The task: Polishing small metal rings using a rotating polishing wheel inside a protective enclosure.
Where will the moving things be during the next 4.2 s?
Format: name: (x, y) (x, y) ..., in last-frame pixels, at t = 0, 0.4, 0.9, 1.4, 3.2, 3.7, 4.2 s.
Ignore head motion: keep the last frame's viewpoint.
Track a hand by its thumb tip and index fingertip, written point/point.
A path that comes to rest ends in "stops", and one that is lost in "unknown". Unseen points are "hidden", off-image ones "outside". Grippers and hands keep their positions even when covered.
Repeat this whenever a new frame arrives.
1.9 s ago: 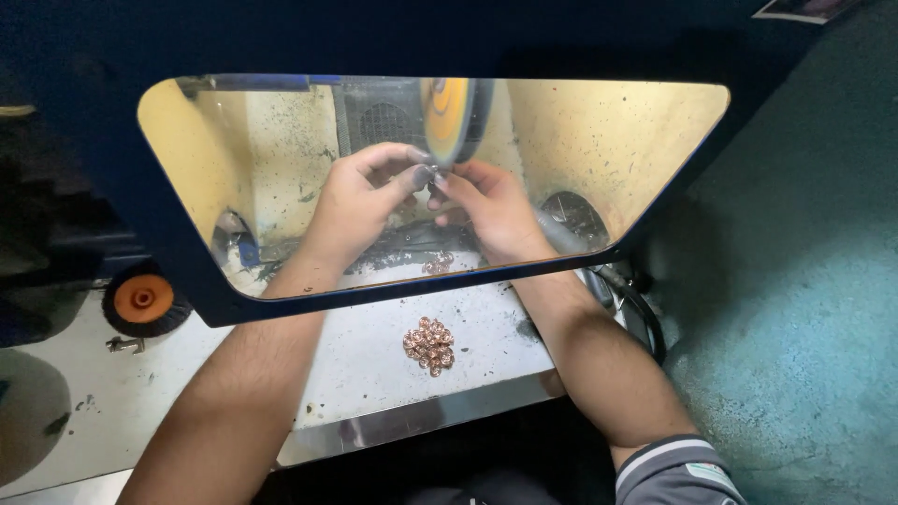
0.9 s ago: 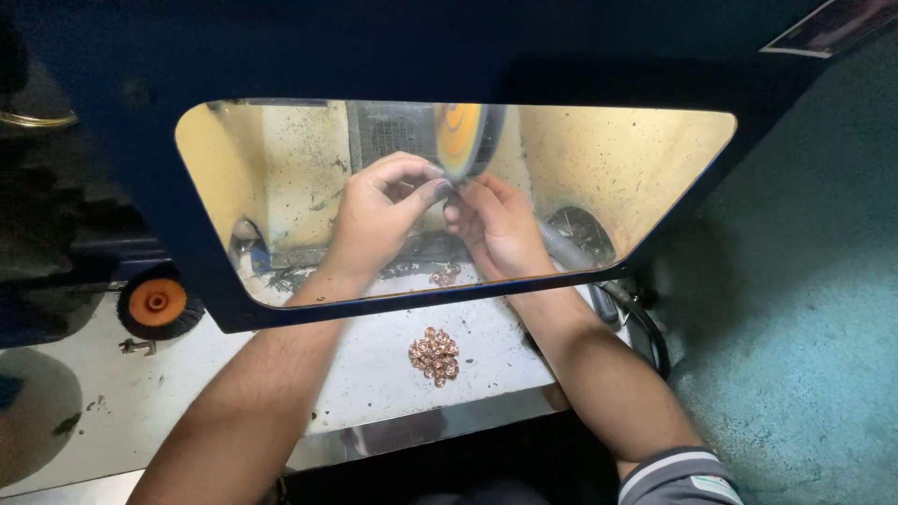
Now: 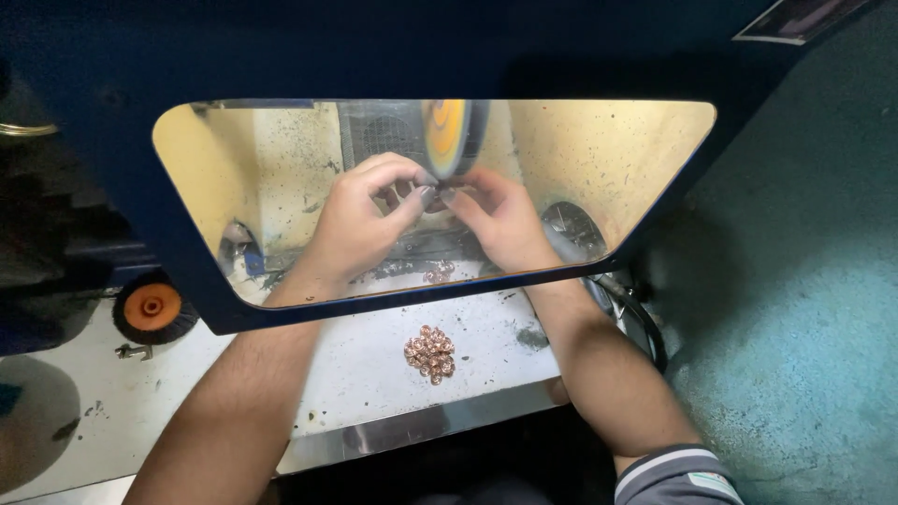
small copper-colored ring: (438, 189) (437, 185) (443, 181) (440, 230) hidden hidden hidden
right hand: (439, 195)/(433, 186) (437, 193)/(435, 190) (449, 181)/(452, 186) (447, 235)/(441, 226) (504, 295)/(487, 268) (459, 342)/(459, 332) (497, 275)/(484, 273)

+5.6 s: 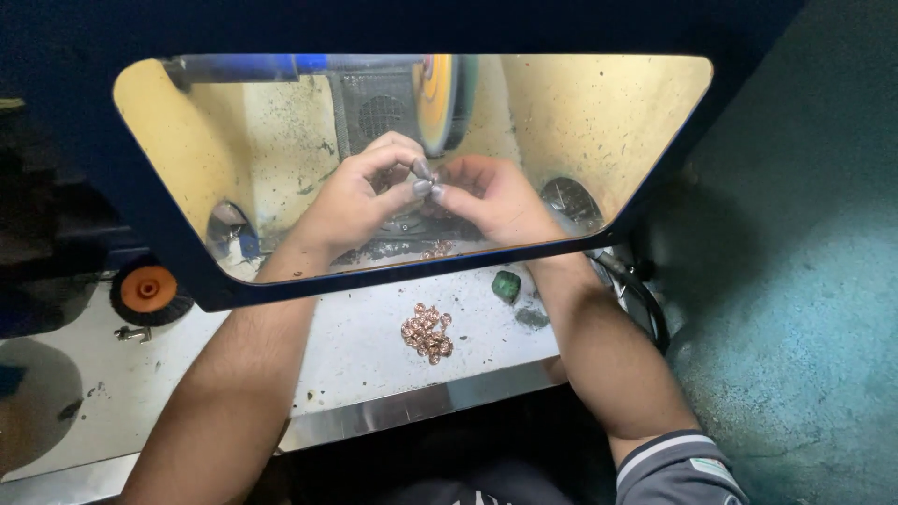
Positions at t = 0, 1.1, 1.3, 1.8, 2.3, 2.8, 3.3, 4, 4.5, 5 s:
small copper-colored ring: (434, 181) (438, 160) (443, 161) (435, 170) (425, 165) (433, 160) (433, 157) (434, 189) (432, 168) (431, 161)
left hand: (429, 183)/(432, 172) (428, 157)/(431, 151) (431, 159)/(433, 153) (428, 170)/(429, 167) (417, 163)/(425, 157) (424, 159)/(427, 149) (425, 153)/(426, 149) (424, 192)/(435, 170) (418, 169)/(423, 164) (420, 150)/(422, 148)
right hand: (428, 193)/(432, 183) (438, 158)/(438, 156) (444, 159)/(444, 158) (436, 180)/(448, 170) (426, 182)/(423, 167) (437, 159)/(435, 156) (437, 161)/(440, 163) (431, 203)/(435, 203) (435, 182)/(430, 174) (439, 160)/(438, 164)

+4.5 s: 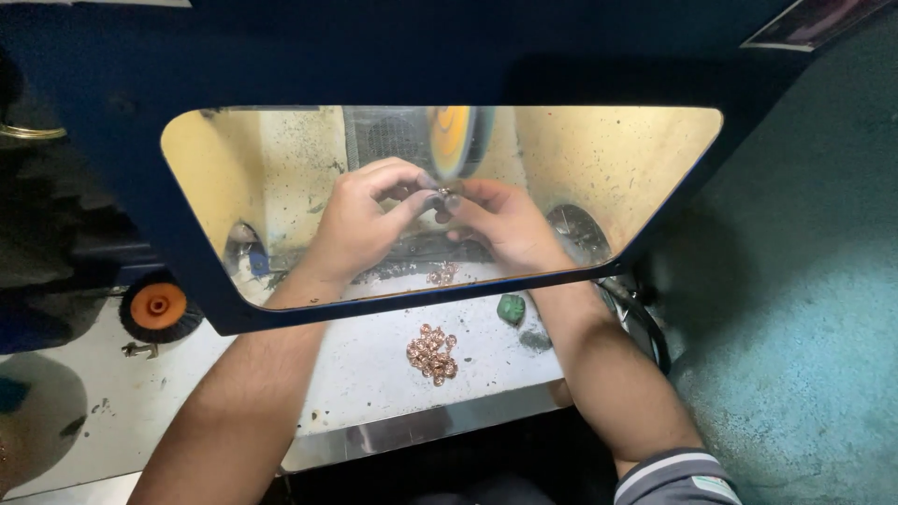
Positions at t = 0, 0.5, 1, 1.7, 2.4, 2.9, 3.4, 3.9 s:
left hand: (431, 194)/(437, 189) (434, 176)/(436, 174) (442, 198)/(440, 192) (439, 202)/(437, 190) (436, 183)/(439, 184) (444, 199)/(437, 198) (444, 186)/(442, 185) (438, 189)/(441, 190)
right hand: (446, 205)/(440, 196) (450, 184)/(449, 187) (449, 193)/(447, 195) (445, 205)/(450, 199) (454, 181)/(450, 187) (452, 201)/(449, 189) (454, 183)/(450, 192) (444, 200)/(448, 192)

